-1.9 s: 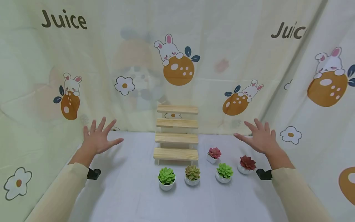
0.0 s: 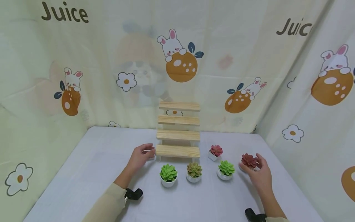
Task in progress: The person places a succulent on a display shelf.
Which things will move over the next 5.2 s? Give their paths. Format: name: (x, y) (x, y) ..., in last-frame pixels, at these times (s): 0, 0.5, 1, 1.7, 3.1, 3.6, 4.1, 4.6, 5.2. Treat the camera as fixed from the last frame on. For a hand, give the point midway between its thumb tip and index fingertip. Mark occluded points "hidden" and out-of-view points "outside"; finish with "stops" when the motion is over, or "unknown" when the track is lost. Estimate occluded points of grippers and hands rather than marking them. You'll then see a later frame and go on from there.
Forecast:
dark red succulent in round white pot: (248, 163) (249, 163) (249, 163) (249, 164) (240, 146) (227, 139) (213, 134) (199, 128) (183, 119)
right hand: (252, 156) (253, 158) (252, 161) (252, 162) (243, 145) (232, 139) (217, 134) (203, 129) (188, 120)

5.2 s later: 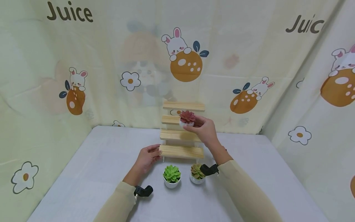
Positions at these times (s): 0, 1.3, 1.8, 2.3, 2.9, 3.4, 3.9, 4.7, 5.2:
dark red succulent in round white pot: (187, 119) (174, 99) stops
right hand: (192, 120) (178, 102) (178, 102) (178, 101) (183, 101) (193, 106) (204, 117) (221, 141) (229, 153)

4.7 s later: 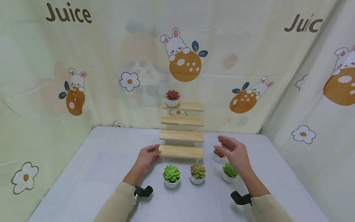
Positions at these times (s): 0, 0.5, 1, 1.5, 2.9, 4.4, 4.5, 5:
bright green succulent in round white pot: (230, 172) (230, 172) (230, 172) (231, 171) (227, 171) (214, 153) (213, 151) (208, 144)
right hand: (221, 140) (228, 153) (234, 164) (235, 169) (230, 170) (218, 153) (218, 151) (212, 144)

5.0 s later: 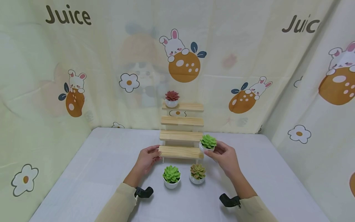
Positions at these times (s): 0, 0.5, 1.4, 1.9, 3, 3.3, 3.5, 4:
bright green succulent in round white pot: (207, 144) (204, 134) (198, 118) (196, 108) (194, 100) stops
right hand: (212, 144) (208, 134) (202, 118) (200, 110) (198, 101) stops

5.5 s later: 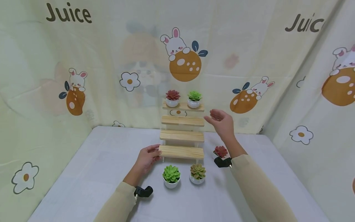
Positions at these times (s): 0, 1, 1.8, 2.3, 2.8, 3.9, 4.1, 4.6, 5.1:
pink succulent in square white pot: (220, 152) (220, 152) (220, 152) (220, 154) (220, 154) (216, 143) (215, 138) (203, 127) (188, 120)
right hand: (212, 113) (220, 143) (223, 145) (224, 150) (223, 151) (220, 140) (218, 136) (207, 127) (194, 120)

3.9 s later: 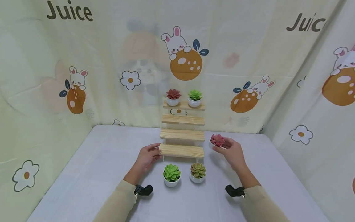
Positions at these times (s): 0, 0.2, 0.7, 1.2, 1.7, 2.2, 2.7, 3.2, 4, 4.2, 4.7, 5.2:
pink succulent in square white pot: (217, 142) (215, 137) (203, 127) (189, 119) (180, 114) (174, 114) stops
right hand: (221, 140) (219, 136) (208, 126) (195, 119) (186, 114) (180, 114) (181, 113) (184, 114) (197, 133) (199, 140) (202, 162) (203, 169)

